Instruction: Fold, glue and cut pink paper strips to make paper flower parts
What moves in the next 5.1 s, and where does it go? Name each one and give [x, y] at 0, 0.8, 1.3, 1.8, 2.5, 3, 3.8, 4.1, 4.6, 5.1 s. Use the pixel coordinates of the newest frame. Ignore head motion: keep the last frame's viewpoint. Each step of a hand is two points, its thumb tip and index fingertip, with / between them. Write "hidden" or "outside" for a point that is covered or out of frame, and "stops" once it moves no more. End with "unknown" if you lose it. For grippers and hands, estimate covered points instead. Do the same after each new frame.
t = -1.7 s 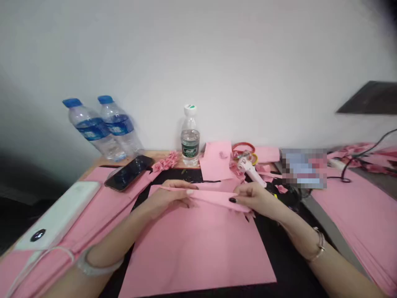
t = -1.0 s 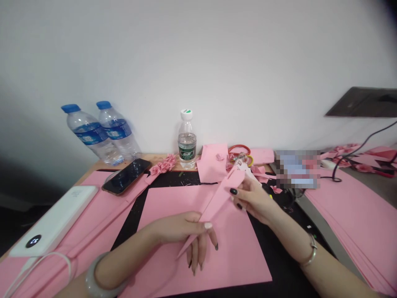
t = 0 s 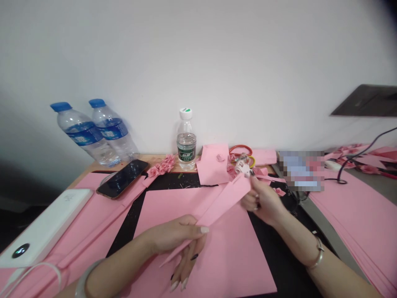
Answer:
folded pink paper cone: [214, 212] [200, 185] [199, 186] [193, 179] [185, 173] [194, 188] [196, 189] [198, 196] [199, 198] [185, 193]
scissors with red and yellow handles: [241, 157] [242, 152] [263, 133] [266, 156] [244, 197] [235, 214] [231, 217] [231, 221] [232, 221] [243, 203]
left hand: [207, 227]/[195, 251] [198, 198]/[209, 202] [194, 190]/[202, 212] [189, 186]/[195, 198] [184, 184]/[179, 193] [189, 193]/[180, 207] [188, 195]/[180, 209] [190, 201]/[185, 214] [192, 203]/[185, 217] [190, 198]/[178, 202]
right hand: [250, 173]/[259, 197] [255, 149]/[247, 144] [291, 125]/[284, 126] [266, 179]/[278, 181] [232, 207]/[243, 203] [223, 220]/[239, 213] [216, 228]/[238, 223] [217, 233]/[235, 224] [216, 229]/[237, 229] [232, 204]/[244, 205]

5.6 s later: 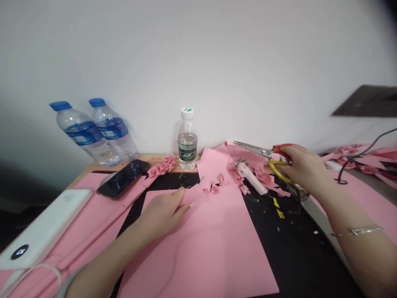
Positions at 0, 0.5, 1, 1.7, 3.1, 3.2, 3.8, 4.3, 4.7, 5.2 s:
folded pink paper cone: [192, 197] [195, 204] [195, 206] [223, 197] [216, 197] [218, 199] [221, 206] stops
scissors with red and yellow handles: [270, 155] [261, 157] stops
left hand: [187, 202]/[177, 207] [188, 212]/[180, 213] [192, 204]/[189, 213] [220, 194]/[229, 192] [213, 197]/[228, 206] [214, 200]/[226, 210] [221, 207]/[222, 210] [226, 208]/[223, 219] [224, 208]/[218, 212] [226, 209]/[221, 212]
right hand: [275, 160]/[273, 153] [265, 159]/[261, 151] [245, 180]/[240, 170] [215, 194]/[210, 175] [221, 197]/[205, 188] [226, 200]/[205, 188] [225, 206]/[205, 195] [228, 211]/[209, 199] [225, 208]/[209, 199] [221, 212]/[213, 204]

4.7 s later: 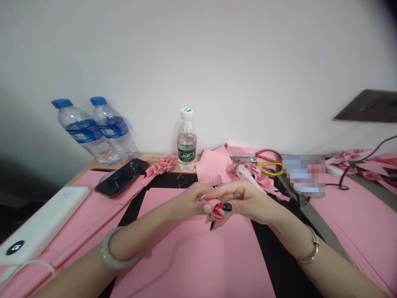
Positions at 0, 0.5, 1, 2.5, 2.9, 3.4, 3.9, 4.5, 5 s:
folded pink paper cone: [216, 208] [218, 209] [218, 211] [223, 201] [221, 204] [220, 201] [218, 198] [217, 196] [216, 187]
right hand: [221, 210]/[206, 200] [217, 214]/[210, 205] [223, 218]/[214, 205] [234, 205]/[204, 189] [233, 206]/[204, 187] [230, 204]/[204, 185] [226, 202]/[205, 188] [227, 199]/[205, 185] [226, 191]/[207, 177]

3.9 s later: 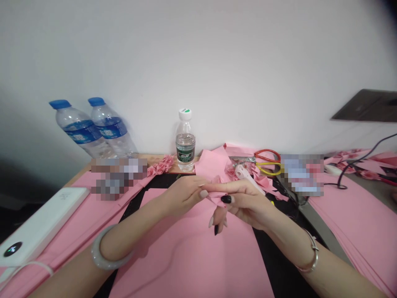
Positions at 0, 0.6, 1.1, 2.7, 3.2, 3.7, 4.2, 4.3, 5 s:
folded pink paper cone: [215, 198] [215, 197] [214, 188] [214, 186] [173, 172] [143, 162] [137, 170] [136, 172] [126, 186]
small pink paper flower: hidden hidden hidden hidden [218, 192] [218, 192] [205, 189] [204, 186] [209, 168]
left hand: [210, 191]/[211, 201] [209, 189]/[213, 198] [209, 181]/[205, 191] [214, 191]/[204, 198] unknown
right hand: [224, 202]/[202, 188] [224, 199]/[202, 185] [224, 191]/[205, 178] [226, 176]/[235, 191] [231, 166]/[239, 184] [231, 167]/[237, 180] [212, 192]/[206, 191] [210, 188]/[206, 189] [206, 189]/[202, 178]

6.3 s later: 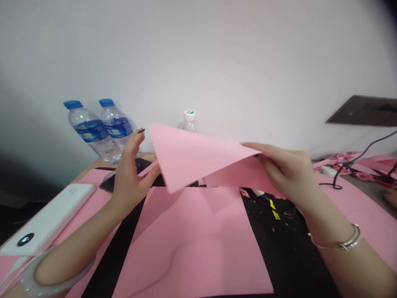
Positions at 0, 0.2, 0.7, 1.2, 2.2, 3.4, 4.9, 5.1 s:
large pink paper sheet: [205, 157] [233, 149] [198, 215] [200, 231] [203, 236] [202, 234] [198, 235] [199, 237]
right hand: [261, 153]/[242, 148] [258, 149]/[252, 153] [225, 200]/[222, 203] [226, 182]/[225, 185] [214, 193]/[207, 188] [215, 198]/[205, 191] [223, 200]/[208, 191] [231, 202]/[215, 190]

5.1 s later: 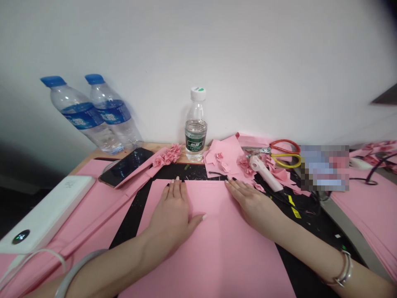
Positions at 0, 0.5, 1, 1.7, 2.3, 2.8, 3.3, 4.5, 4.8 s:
left hand: [201, 210]/[186, 183] [196, 206]/[180, 186] [180, 181]/[178, 189] [189, 188]/[188, 188] [195, 186]/[198, 191] [190, 192]/[201, 190] unknown
right hand: [246, 198]/[226, 184] [246, 194]/[240, 183] [238, 186]/[239, 191] [236, 188]/[237, 191] [232, 192]/[228, 193] [239, 192]/[224, 186] [242, 201]/[221, 189] [258, 200]/[249, 196] [248, 190]/[248, 195]

